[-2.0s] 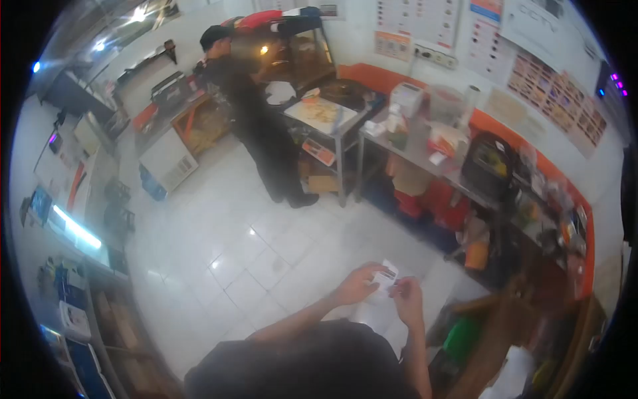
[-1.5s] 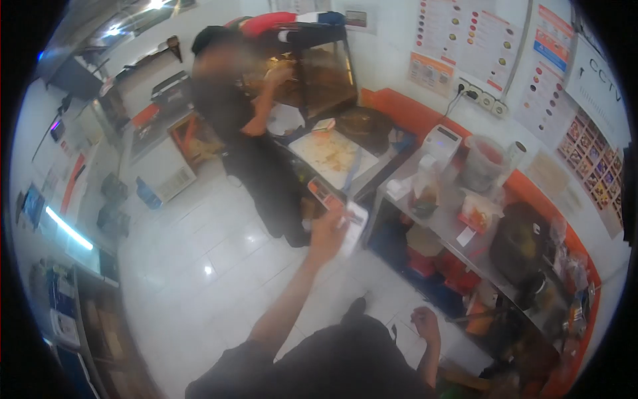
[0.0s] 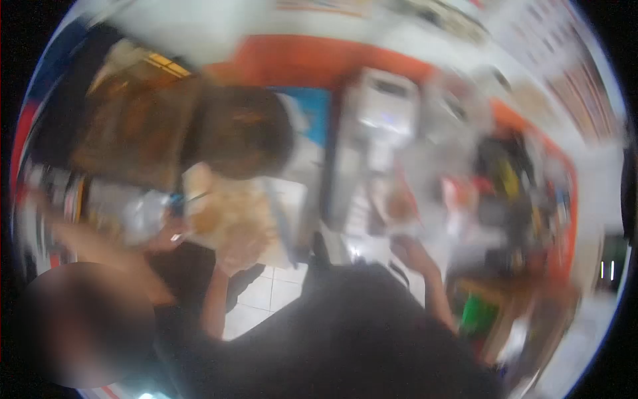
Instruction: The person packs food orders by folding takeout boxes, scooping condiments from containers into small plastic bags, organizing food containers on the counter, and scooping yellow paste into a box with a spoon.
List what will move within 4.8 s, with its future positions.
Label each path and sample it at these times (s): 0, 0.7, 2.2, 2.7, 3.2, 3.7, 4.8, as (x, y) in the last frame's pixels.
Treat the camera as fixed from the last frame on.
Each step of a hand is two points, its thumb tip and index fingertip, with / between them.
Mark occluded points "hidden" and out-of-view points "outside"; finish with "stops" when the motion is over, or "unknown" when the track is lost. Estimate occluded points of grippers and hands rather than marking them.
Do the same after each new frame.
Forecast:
red takeout box: (460, 197) (460, 197) (460, 197) (460, 197) (460, 197) (460, 197) (481, 187)
red takeout box: (394, 202) (403, 199) (417, 181) stops
red pen: hidden (474, 224) (474, 237) (470, 223) stops
left hand: (67, 156)/(57, 157) (387, 223)/(377, 213) (462, 223)/(461, 210) (463, 224)/(464, 206) (462, 225)/(463, 206) (477, 190)/(479, 175) (472, 196)/(468, 175)
right hand: (393, 248)/(394, 241) (462, 235)/(463, 228) (480, 233)/(480, 227) (472, 218)/(472, 215) (473, 223)/(472, 220) (491, 210)/(496, 196) (491, 197)/(491, 187)

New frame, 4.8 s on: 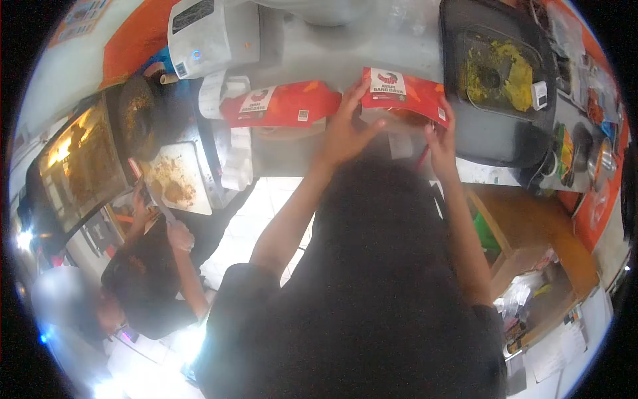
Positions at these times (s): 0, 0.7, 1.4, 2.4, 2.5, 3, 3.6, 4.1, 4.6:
white order slip: (401, 145) (401, 145) (401, 145) (401, 145) (401, 145) (411, 130) (408, 142) (424, 160) (398, 100)
left hand: (382, 121)/(368, 81) (373, 146)/(362, 99) (394, 125)/(410, 98) (408, 128)/(427, 89) (403, 125)/(419, 87) (403, 130)/(408, 96) (395, 132)/(404, 95) (401, 125)/(397, 89) (400, 123)/(401, 101)
right hand: (429, 124)/(442, 96) (415, 152)/(435, 109) (424, 140)/(425, 115) (534, 198)/(533, 200) (533, 202)/(530, 204) (420, 143)/(416, 144) (407, 133)/(413, 132) (426, 170)/(431, 167) (465, 154)/(468, 148)

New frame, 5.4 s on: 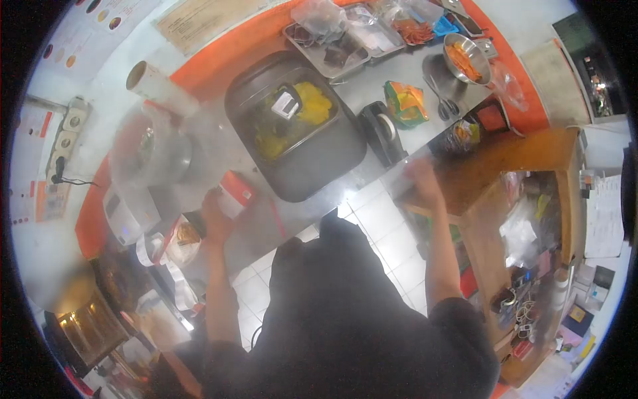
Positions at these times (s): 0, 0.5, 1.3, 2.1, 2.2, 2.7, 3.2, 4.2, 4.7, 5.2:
red takeout box: (233, 194) (227, 208) (226, 208) (239, 202) (237, 202) (228, 208) (225, 209) (460, 233) (500, 278) hidden
white order slip: (229, 202) (236, 206) (241, 204) (230, 208) (229, 208) (238, 203) (246, 201) (447, 231) (497, 277) hidden
left hand: (242, 214)/(220, 193) (238, 227)/(217, 204) (236, 227)/(214, 202) (249, 220)/(223, 195) (248, 220)/(222, 196) (240, 225)/(215, 203) (236, 226)/(209, 202) (415, 284)/(421, 248) (377, 262)/(372, 239) (198, 262)/(190, 259)
right hand: (408, 164)/(407, 167) (403, 174)/(408, 178) (256, 197)/(262, 188) (409, 160)/(407, 166) (406, 166)/(407, 169) (251, 223)/(258, 220) (235, 209)/(242, 201) (466, 255)/(460, 247) (489, 282)/(486, 279) (362, 234)/(364, 233)

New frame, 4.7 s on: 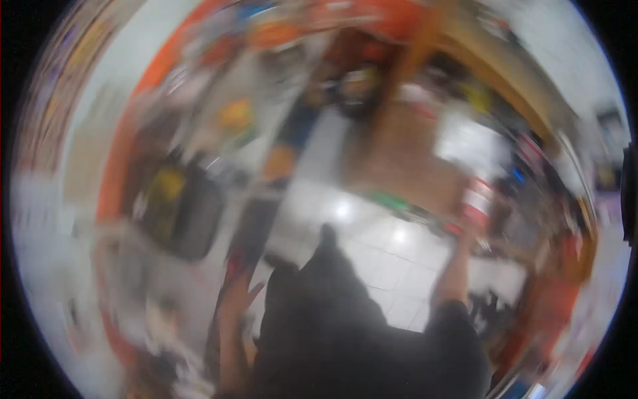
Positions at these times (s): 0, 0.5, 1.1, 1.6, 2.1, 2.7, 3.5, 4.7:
red takeout box: (164, 321) (164, 321) (160, 326) (156, 297) (158, 281) stops
white order slip: hidden (179, 338) (173, 316) (179, 278) stops
small green condiment packet: hidden hidden hidden hidden hidden (109, 269) (151, 295) hidden
left hand: (260, 283)/(249, 265) (172, 333)/(167, 333) (169, 332)/(168, 332) (163, 320)/(156, 316) (140, 313)/(139, 310) (115, 278)/(114, 277) (157, 302)/(155, 298) (246, 260)/(247, 263)
right hand: (465, 215)/(462, 212) (229, 267)/(231, 265) (171, 317)/(168, 312) (187, 285)/(174, 279) (180, 284)/(171, 275) (190, 287)/(187, 282) (184, 291)/(181, 287) (202, 89)/(204, 84)

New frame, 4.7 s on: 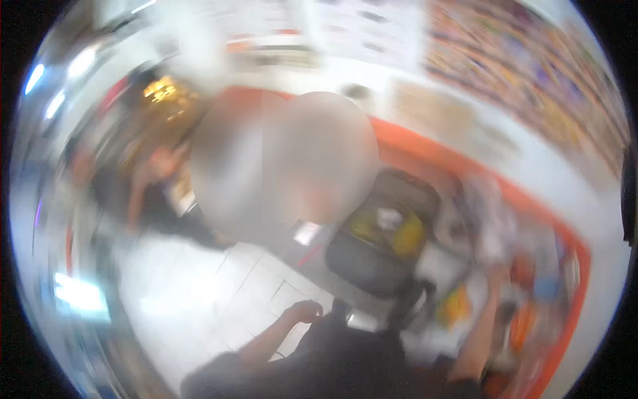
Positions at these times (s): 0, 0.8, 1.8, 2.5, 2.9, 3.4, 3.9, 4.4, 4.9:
small clear plastic bag: hidden (492, 283) (514, 341) (532, 345) (547, 339) (543, 333) (534, 325) (533, 323) (529, 322)
steel container lid: hidden hidden (572, 270) (572, 270) (572, 270) (572, 270) (579, 276) (572, 297) (572, 303)
left hand: (323, 319)/(319, 314) (453, 325)/(453, 311) (508, 352)/(507, 346) (530, 343)/(535, 340) (542, 340)/(546, 340) (539, 338)/(549, 324) (531, 329)/(537, 312) (532, 324)/(537, 305) (528, 326)/(533, 309)
right hand: (489, 261)/(493, 262) (486, 288)/(489, 288) (510, 346)/(508, 343) (533, 347)/(531, 346) (549, 343)/(550, 342) (576, 284)/(576, 281) (575, 279)/(575, 275) (571, 292)/(572, 288) (574, 278)/(575, 274)

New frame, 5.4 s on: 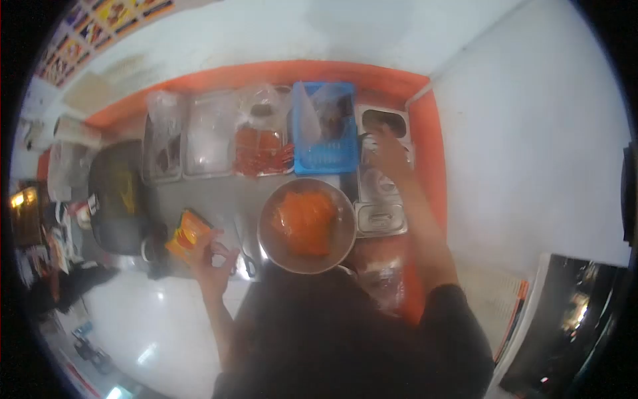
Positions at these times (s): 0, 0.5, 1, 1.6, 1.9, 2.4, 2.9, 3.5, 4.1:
small clear plastic bag: (220, 253) (215, 260) (221, 251) (221, 251) (232, 246) (233, 248) (235, 244) (333, 131) (354, 125)
metal spoon: hidden hidden hidden (396, 126) (396, 128) (393, 131) (394, 139) (417, 114) (409, 119)
left hand: (236, 254)/(216, 230) (227, 257)/(209, 237) (235, 253)/(218, 230) (236, 251)/(220, 228) (242, 250)/(227, 226) (241, 251)/(227, 227) (247, 250)/(232, 224) (341, 147)/(337, 117) (368, 137)/(348, 93)
right hand: (370, 149)/(372, 139) (399, 121)/(400, 124) (408, 124)/(404, 126) (401, 126)/(398, 128) (406, 127)/(403, 130) (406, 128)/(400, 132) (419, 140)/(415, 139) (448, 129)/(445, 127) (449, 123)/(443, 121)

